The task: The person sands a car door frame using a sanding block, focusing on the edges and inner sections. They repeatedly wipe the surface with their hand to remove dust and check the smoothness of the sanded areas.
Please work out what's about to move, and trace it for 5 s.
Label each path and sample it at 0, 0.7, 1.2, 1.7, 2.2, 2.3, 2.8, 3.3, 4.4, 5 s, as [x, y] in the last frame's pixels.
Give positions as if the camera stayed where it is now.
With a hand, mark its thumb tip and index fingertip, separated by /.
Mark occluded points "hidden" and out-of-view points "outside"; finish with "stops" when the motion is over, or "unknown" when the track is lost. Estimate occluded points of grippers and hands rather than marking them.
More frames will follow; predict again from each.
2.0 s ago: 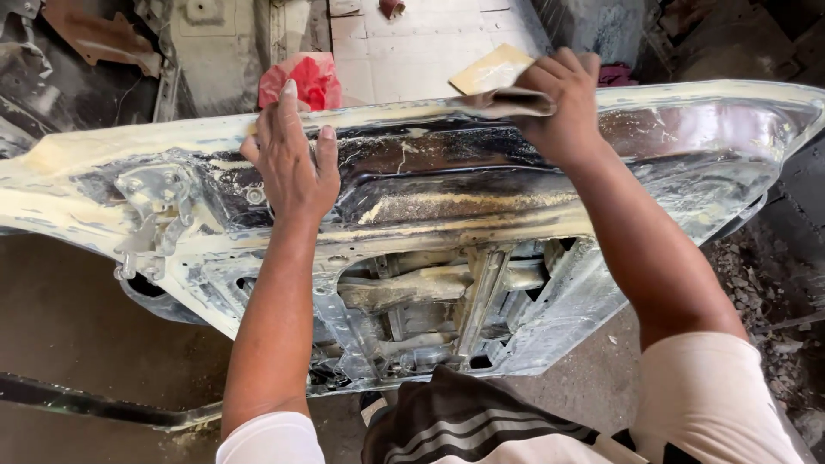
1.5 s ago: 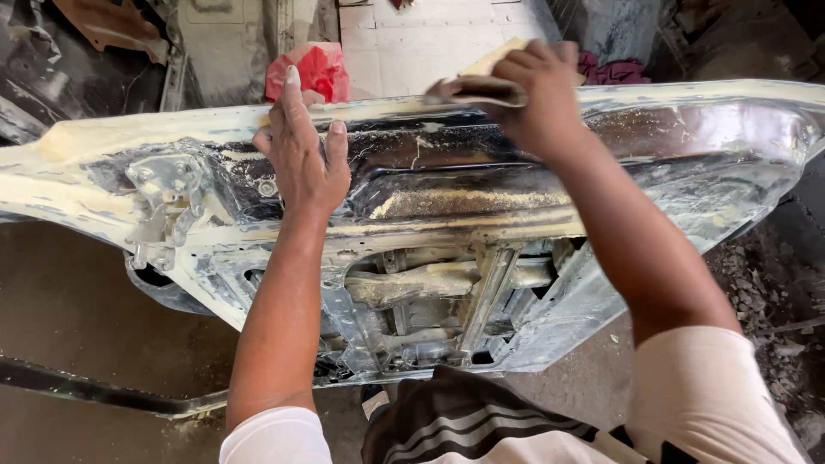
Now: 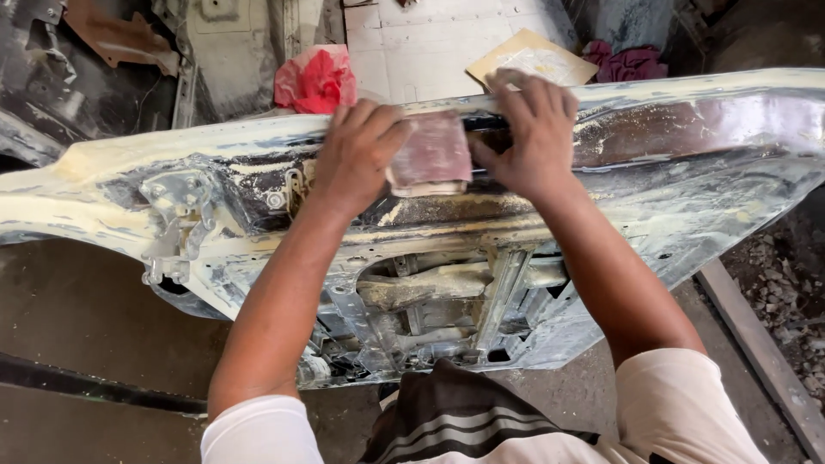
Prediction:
sanding block wrapped in reddish sandpaper: [427, 153] [424, 150] [403, 149] [401, 143] [398, 140] [410, 139] [356, 148] [488, 127] [557, 137] [542, 113]
left hand: [394, 138]/[405, 127] [396, 152]/[403, 131] [366, 141]/[387, 130] [376, 141]/[400, 123] [380, 147]/[395, 128] [387, 141]/[404, 125] [362, 162]/[356, 128] [461, 111]/[476, 119] [524, 120]/[530, 123] [532, 117]/[540, 101]
right hand: [470, 137]/[482, 89] [488, 143]/[500, 85] [479, 147]/[501, 83] [467, 148]/[502, 81] [468, 151]/[501, 83] [468, 152]/[500, 85] [575, 149]/[621, 74] [600, 136]/[638, 81] [601, 159]/[639, 79] [600, 156]/[645, 75]

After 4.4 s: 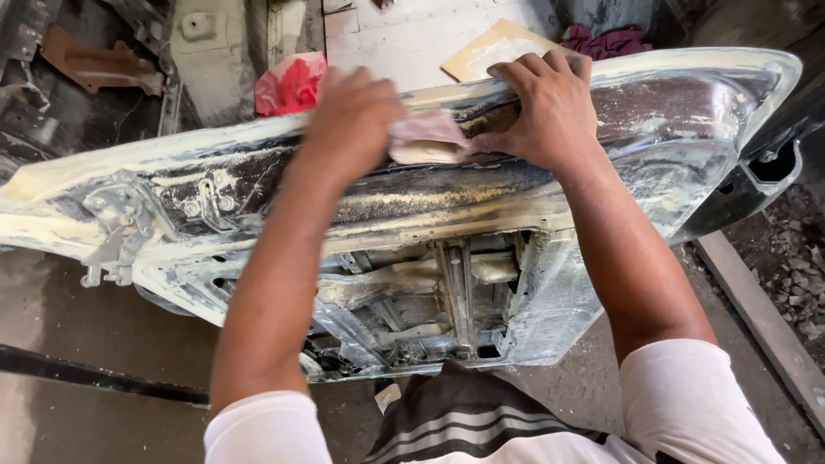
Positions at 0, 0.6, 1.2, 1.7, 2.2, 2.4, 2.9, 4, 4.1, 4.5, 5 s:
sanding block wrapped in reddish sandpaper: [425, 137] [407, 114] [433, 143] [483, 137] [465, 139] [478, 136] [515, 129] [515, 134] [557, 135] [309, 171] [192, 206]
left hand: [388, 124]/[395, 126] [399, 119]/[400, 103] [405, 120]/[415, 113] [445, 110]/[453, 110] [439, 117]/[445, 115] [445, 110]/[452, 107] [474, 103]/[486, 100] [486, 112]/[492, 104] [524, 107]/[529, 99] [277, 170]/[283, 149] [204, 201]/[194, 185]
right hand: [474, 154]/[498, 69] [474, 150]/[503, 64] [488, 144]/[522, 67] [516, 129]/[524, 76] [536, 141]/[547, 67] [567, 82]/[583, 67] [591, 61]/[586, 68] [631, 54]/[604, 46] [629, 55]/[599, 50] [580, 80]/[576, 58] [388, 164]/[405, 111]

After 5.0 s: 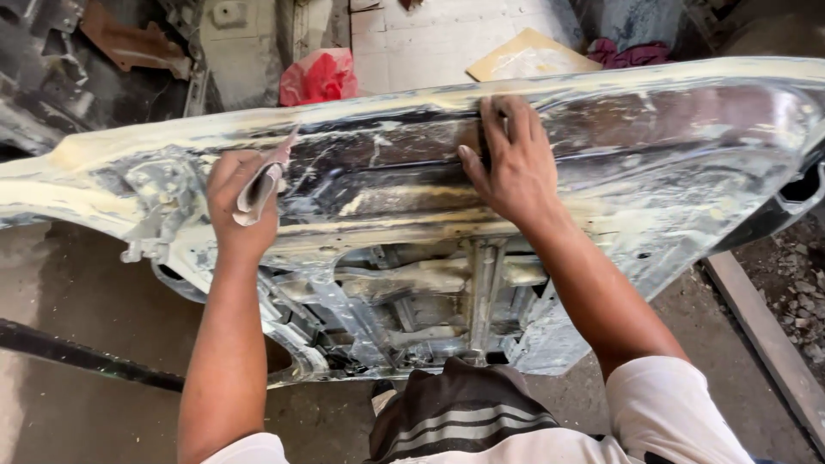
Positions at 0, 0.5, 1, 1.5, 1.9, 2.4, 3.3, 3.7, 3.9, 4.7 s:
sanding block wrapped in reddish sandpaper: [263, 180] [214, 198] [200, 192] [206, 189] [224, 187] [280, 176] [368, 167] [393, 170] [403, 172] [457, 177]
left hand: [274, 176]/[269, 158] [231, 189]/[227, 183] [219, 188]/[217, 180] [228, 190]/[220, 171] [244, 184]/[240, 169] [300, 169]/[297, 160] [392, 165]/[389, 152] [415, 167]/[411, 155] [426, 168]/[421, 155] [481, 173]/[477, 162]
right hand: [463, 149]/[490, 97] [293, 167]/[320, 117] [431, 129]/[453, 88] [232, 219]/[247, 152] [273, 204]/[281, 142] [353, 183]/[368, 123] [492, 159]/[535, 98] [563, 152]/[604, 83] [533, 162]/[573, 98] [683, 131]/[727, 70]

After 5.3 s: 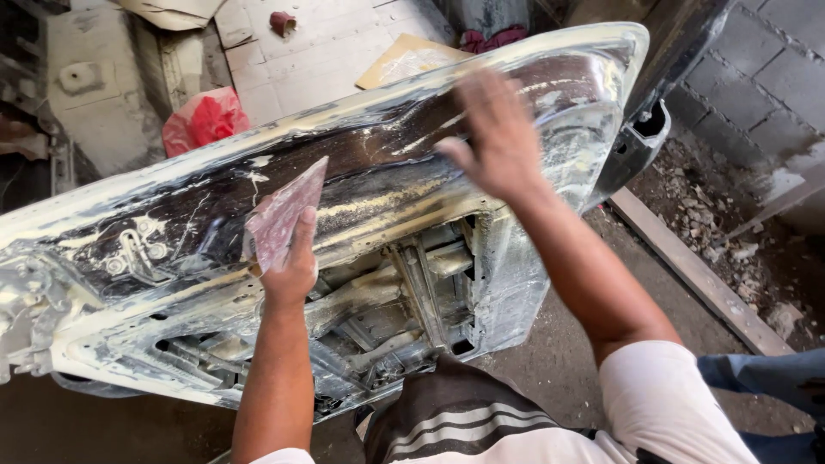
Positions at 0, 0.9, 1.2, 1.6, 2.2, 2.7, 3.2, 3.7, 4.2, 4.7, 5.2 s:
sanding block wrapped in reddish sandpaper: [285, 215] [47, 190] [48, 185] [153, 166] [219, 160] [173, 162] [249, 118] [51, 199] [138, 194] [97, 228] [94, 233]
left hand: [306, 211]/[291, 196] [84, 195]/[60, 179] [72, 187]/[57, 168] [161, 163]/[149, 165] [220, 150]/[196, 155] [187, 152]/[168, 163] [243, 123]/[224, 137] [68, 196]/[40, 207] [132, 182]/[108, 189] [67, 212]/[56, 204] [56, 217]/[69, 208]
right hand: [440, 145]/[464, 76] [234, 188]/[248, 109] [151, 230]/[143, 162] [248, 161]/[283, 112] [278, 156]/[286, 114] [257, 162]/[285, 112] [250, 164]/[258, 69] [225, 181]/[245, 130] [183, 186]/[196, 149] [168, 189]/[192, 150] [167, 188]/[190, 146]

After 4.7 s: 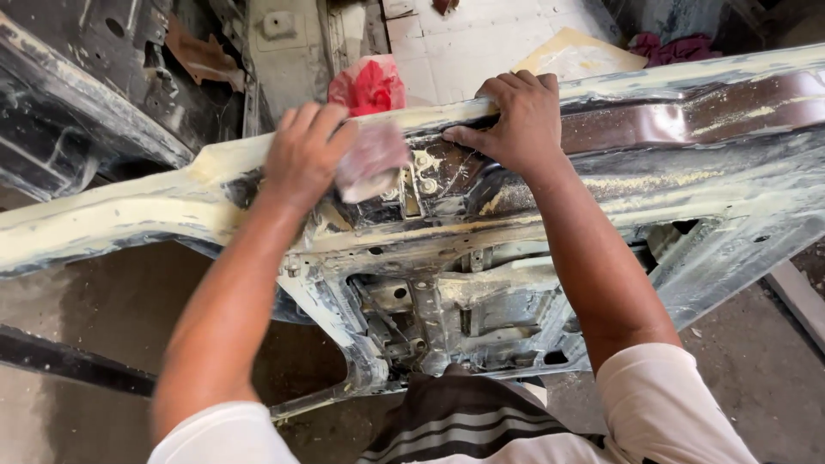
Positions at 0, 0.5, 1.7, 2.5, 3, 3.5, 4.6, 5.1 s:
sanding block wrapped in reddish sandpaper: [371, 160] [366, 164] [388, 156] [385, 157] [421, 151] [253, 174] [259, 168] [259, 172]
left hand: [351, 139]/[350, 129] [341, 141]/[355, 136] [367, 137]/[376, 133] [363, 137]/[370, 135] [397, 131]/[405, 127] [284, 172]/[266, 155] [281, 179]/[268, 161] [283, 178]/[272, 154]
right hand: [447, 137]/[483, 103] [443, 136]/[480, 99] [443, 164]/[475, 96] [442, 159]/[471, 95] [443, 156]/[466, 96] [390, 152]/[425, 103] [332, 217]/[340, 147] [404, 192]/[428, 128]

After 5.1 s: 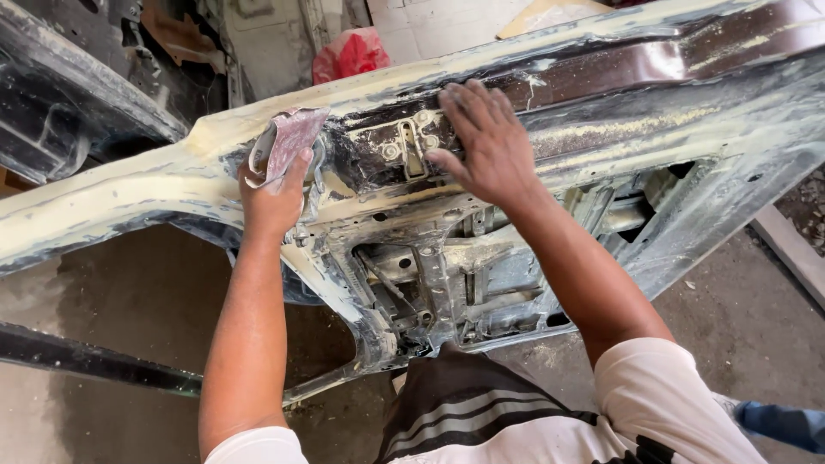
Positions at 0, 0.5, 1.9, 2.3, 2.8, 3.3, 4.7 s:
sanding block wrapped in reddish sandpaper: [285, 147] [319, 103] [359, 91] [372, 87] [368, 80] [379, 70] [396, 45]
left hand: [308, 151]/[295, 128] [338, 110]/[330, 88] [382, 75]/[360, 85] [399, 83]/[368, 89] [396, 73]/[369, 84] [394, 68]/[373, 78] [401, 82]/[378, 44]
right hand: [429, 157]/[446, 93] [518, 61]/[583, 8] [470, 83]/[512, 39] [466, 82]/[516, 37] [470, 81]/[514, 37] [472, 83]/[522, 32] [475, 84]/[521, 36]

